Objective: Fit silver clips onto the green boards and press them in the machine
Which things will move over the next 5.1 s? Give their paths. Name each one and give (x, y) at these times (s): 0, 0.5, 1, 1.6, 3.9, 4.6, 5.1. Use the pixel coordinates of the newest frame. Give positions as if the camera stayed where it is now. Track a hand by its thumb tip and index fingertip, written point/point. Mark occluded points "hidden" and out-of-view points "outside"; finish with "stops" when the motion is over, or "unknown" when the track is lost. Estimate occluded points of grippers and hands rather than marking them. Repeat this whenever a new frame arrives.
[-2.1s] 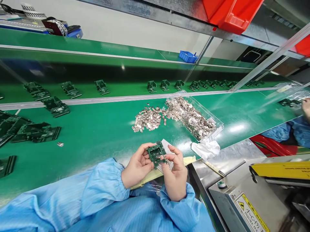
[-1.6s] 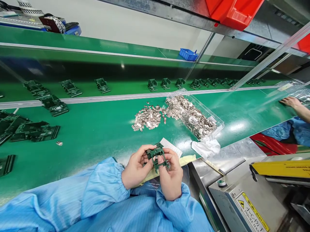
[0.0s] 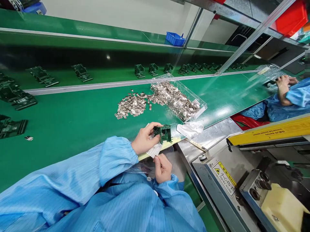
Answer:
green plastic board: (163, 133) (161, 137) (168, 150) (206, 196) hidden hidden hidden
green plastic board: hidden outside outside outside (120, 72) (128, 70) (128, 70)
green plastic board: (82, 72) (82, 72) (82, 72) (82, 72) (82, 72) (93, 68) hidden
silver sheet of strips: (155, 149) (155, 150) (151, 139) stops
left hand: (160, 136)/(162, 127) (161, 140)/(160, 130) (162, 151)/(167, 142) (194, 193)/(208, 175) (123, 76)/(116, 64) (103, 74)/(89, 64) unknown
right hand: (156, 157)/(152, 163) (167, 159)/(165, 157) (167, 150)/(166, 152) (202, 213)/(217, 184) (168, 132)/(167, 131) (153, 101)/(155, 105) (164, 128)/(163, 132)

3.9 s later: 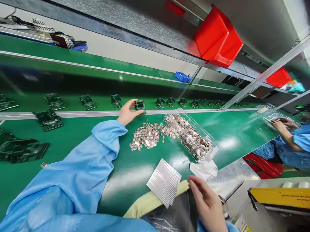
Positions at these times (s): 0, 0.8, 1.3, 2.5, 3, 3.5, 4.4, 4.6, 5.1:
green plastic board: (116, 101) (117, 99) hidden (162, 192) (163, 199) (168, 179) (174, 176) (176, 184) (180, 194)
silver sheet of strips: (164, 182) (164, 182) (164, 182) (164, 182) (164, 182) (164, 182) (167, 192) (167, 190) (159, 174)
left hand: (144, 111)/(139, 101) (124, 104)/(115, 95) unknown
right hand: (184, 176)/(181, 172) (168, 136)/(169, 139) (184, 173)/(181, 176) (166, 194)/(165, 195) (164, 202)/(168, 204) (180, 205)/(171, 204) (167, 209)/(167, 215) (184, 207)/(180, 202) (178, 193)/(177, 195)

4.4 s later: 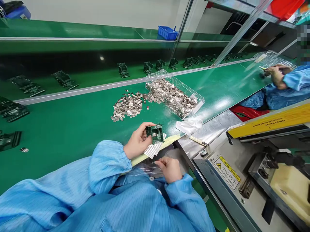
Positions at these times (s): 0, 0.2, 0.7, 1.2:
green plastic board: (155, 133) (156, 138) (159, 144) (163, 150)
silver sheet of strips: (154, 148) (153, 146) (145, 136) (145, 136)
left hand: (155, 137)/(155, 127) (155, 140)/(155, 130) (156, 147)/(158, 136) (161, 154)/(162, 142)
right hand: (157, 160)/(157, 164) (167, 154)/(164, 152) (159, 145)/(158, 147) (176, 155)/(177, 148)

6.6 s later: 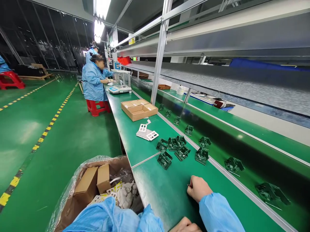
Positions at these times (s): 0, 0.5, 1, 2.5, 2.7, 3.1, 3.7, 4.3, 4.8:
right hand: (191, 185)/(190, 186) (221, 207)/(220, 210) unknown

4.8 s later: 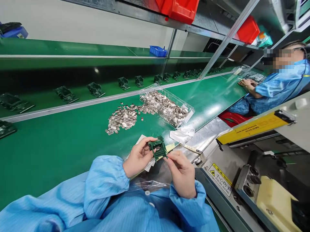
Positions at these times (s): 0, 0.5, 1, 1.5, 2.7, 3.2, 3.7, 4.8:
green plastic board: (301, 214) (301, 214) (301, 214) outside (204, 185) (204, 184) (125, 82) (128, 85)
green plastic board: (158, 148) (161, 153) (189, 192) outside outside hidden hidden hidden
green plastic board: (96, 90) (96, 90) (96, 90) (96, 90) (96, 90) (96, 90) (96, 90) (106, 89)
left hand: (155, 151)/(156, 141) (156, 156)/(158, 146) (181, 189)/(188, 173) outside (212, 219)/(212, 182) (207, 211)/(214, 181) (130, 86)/(122, 79) (115, 94)/(104, 86)
right hand: (167, 159)/(164, 157) (160, 153)/(161, 156) (191, 209)/(204, 176) unknown

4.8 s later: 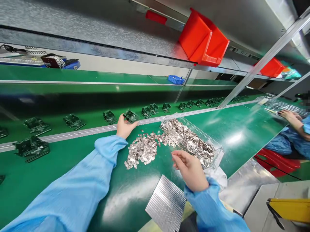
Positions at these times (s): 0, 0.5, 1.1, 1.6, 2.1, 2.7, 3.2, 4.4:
green plastic board: (130, 117) (150, 214) (151, 222) (150, 228) outside (181, 195) (178, 190) outside
silver sheet of strips: (166, 203) (166, 203) (166, 203) (166, 203) (166, 203) (171, 221) (172, 220) (162, 194)
left hand: (138, 123)/(129, 114) outside/(149, 200) (150, 225)/(152, 206) (153, 228)/(152, 210) outside/(167, 223) (177, 201)/(179, 185) (176, 197)/(175, 180) outside/(189, 215)
right hand: (173, 156)/(169, 156) (162, 223)/(159, 227) (156, 222)/(155, 228) (152, 230)/(157, 231) outside (176, 229)/outside outside (190, 231)/outside

